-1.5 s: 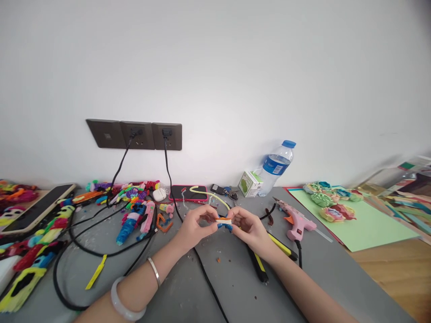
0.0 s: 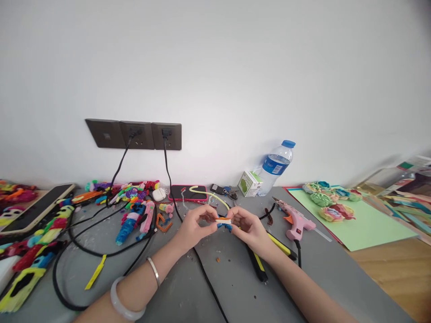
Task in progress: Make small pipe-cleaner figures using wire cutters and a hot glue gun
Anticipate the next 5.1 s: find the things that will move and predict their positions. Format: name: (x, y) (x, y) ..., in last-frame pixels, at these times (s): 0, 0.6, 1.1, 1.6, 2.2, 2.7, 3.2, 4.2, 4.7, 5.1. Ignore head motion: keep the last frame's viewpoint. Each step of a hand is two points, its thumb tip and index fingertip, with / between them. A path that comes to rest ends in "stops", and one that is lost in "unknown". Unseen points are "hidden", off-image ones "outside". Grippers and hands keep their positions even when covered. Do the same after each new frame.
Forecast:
yellow-green pipe-cleaner figure with black eyes: (63, 214) (63, 214) (63, 214) (63, 214) (71, 214) (79, 214) (86, 214) stops
left hand: (217, 224)/(217, 221) (218, 225)/(217, 221) (218, 224)/(217, 221) (217, 225)/(218, 208) (68, 204)/(59, 207) unknown
right hand: (227, 224)/(227, 221) (227, 223)/(226, 221) (227, 223)/(226, 221) (233, 216)/(232, 215) stops

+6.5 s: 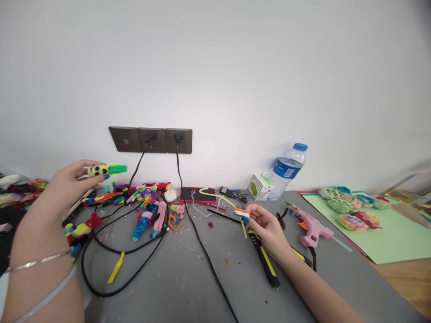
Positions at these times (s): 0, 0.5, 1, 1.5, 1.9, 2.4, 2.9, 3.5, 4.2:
small orange and white pipe-cleaner piece: (242, 213) (243, 213) (244, 212) (241, 213) (239, 215) (233, 216) (229, 215) (224, 211) (224, 211)
yellow-green pipe-cleaner figure with black eyes: (105, 170) (161, 200) (157, 192) (160, 187) stops
left hand: (110, 179)/(106, 169) (158, 201)/(167, 192) (155, 191)/(159, 174) (173, 212)/(177, 205) (223, 226)/(221, 215) (229, 224)/(226, 213) (226, 218)/(222, 213) (221, 216)/(218, 211) (220, 216)/(218, 212)
right hand: (245, 216)/(244, 214) (246, 215)/(245, 213) (247, 216)/(246, 213) (245, 216)/(245, 215) (241, 218)/(242, 216) (237, 219)/(237, 216) (233, 218)/(233, 214) (228, 214)/(227, 211) (227, 213)/(227, 211)

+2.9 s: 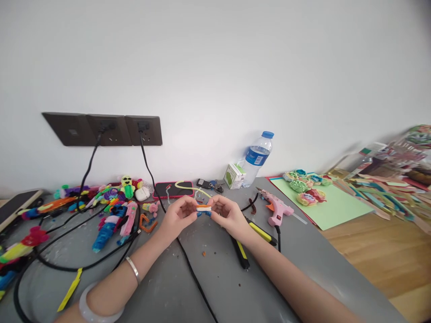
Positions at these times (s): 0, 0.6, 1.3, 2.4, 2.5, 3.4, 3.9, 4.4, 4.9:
small orange and white pipe-cleaner piece: (203, 208) (199, 205) (199, 205) (207, 196) (207, 196) (207, 196) (208, 195) (203, 200) (198, 203)
left hand: (200, 212)/(196, 207) (195, 210)/(192, 206) (195, 211)/(192, 206) (135, 208)/(141, 208) (137, 210)/(145, 208) (64, 219)/(60, 220) (170, 207)/(169, 210) (194, 208)/(191, 197) (192, 207)/(193, 203)
right hand: (207, 211)/(208, 207) (202, 207)/(202, 204) (201, 207)/(201, 204) (209, 198)/(209, 196) (209, 199)/(209, 197) (209, 199)/(209, 197) (209, 198)/(210, 196) (205, 203)/(206, 199) (202, 206)/(201, 202)

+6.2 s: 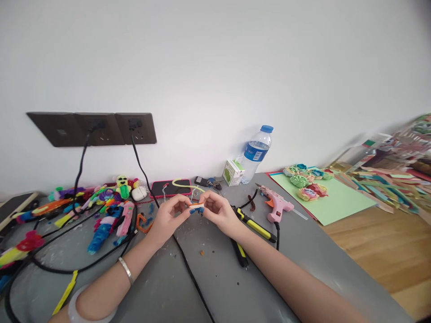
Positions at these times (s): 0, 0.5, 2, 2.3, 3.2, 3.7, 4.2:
small orange and white pipe-cleaner piece: (196, 206) (196, 206) (191, 201) (191, 201) (182, 194) (192, 202) (194, 203)
left hand: (192, 208)/(190, 206) (193, 207)/(190, 206) (189, 201)/(191, 196) (190, 202)/(192, 196) (182, 196)/(179, 191) (191, 204)/(189, 199) (190, 206)/(189, 204)
right hand: (199, 208)/(201, 206) (198, 209)/(201, 207) (196, 208)/(196, 203) (198, 204)/(196, 203) (203, 202)/(201, 197) (197, 208)/(198, 201) (197, 205)/(198, 202)

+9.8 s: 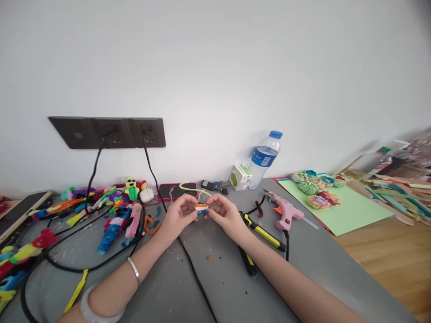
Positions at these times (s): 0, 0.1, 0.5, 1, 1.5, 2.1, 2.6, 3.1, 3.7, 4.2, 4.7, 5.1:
small orange and white pipe-cleaner piece: (201, 206) (201, 208) (202, 210) (205, 214) (203, 209) stops
pink pipe-cleaner figure: (133, 220) (133, 220) (133, 220) (133, 220) (133, 220) (133, 220) (127, 211) (120, 202) (120, 189) (102, 182) (57, 171) (47, 178)
left hand: (201, 211)/(197, 207) (200, 211)/(195, 208) (201, 212)/(195, 210) (205, 217)/(198, 215) (202, 214)/(202, 207) (192, 210)/(191, 199) unknown

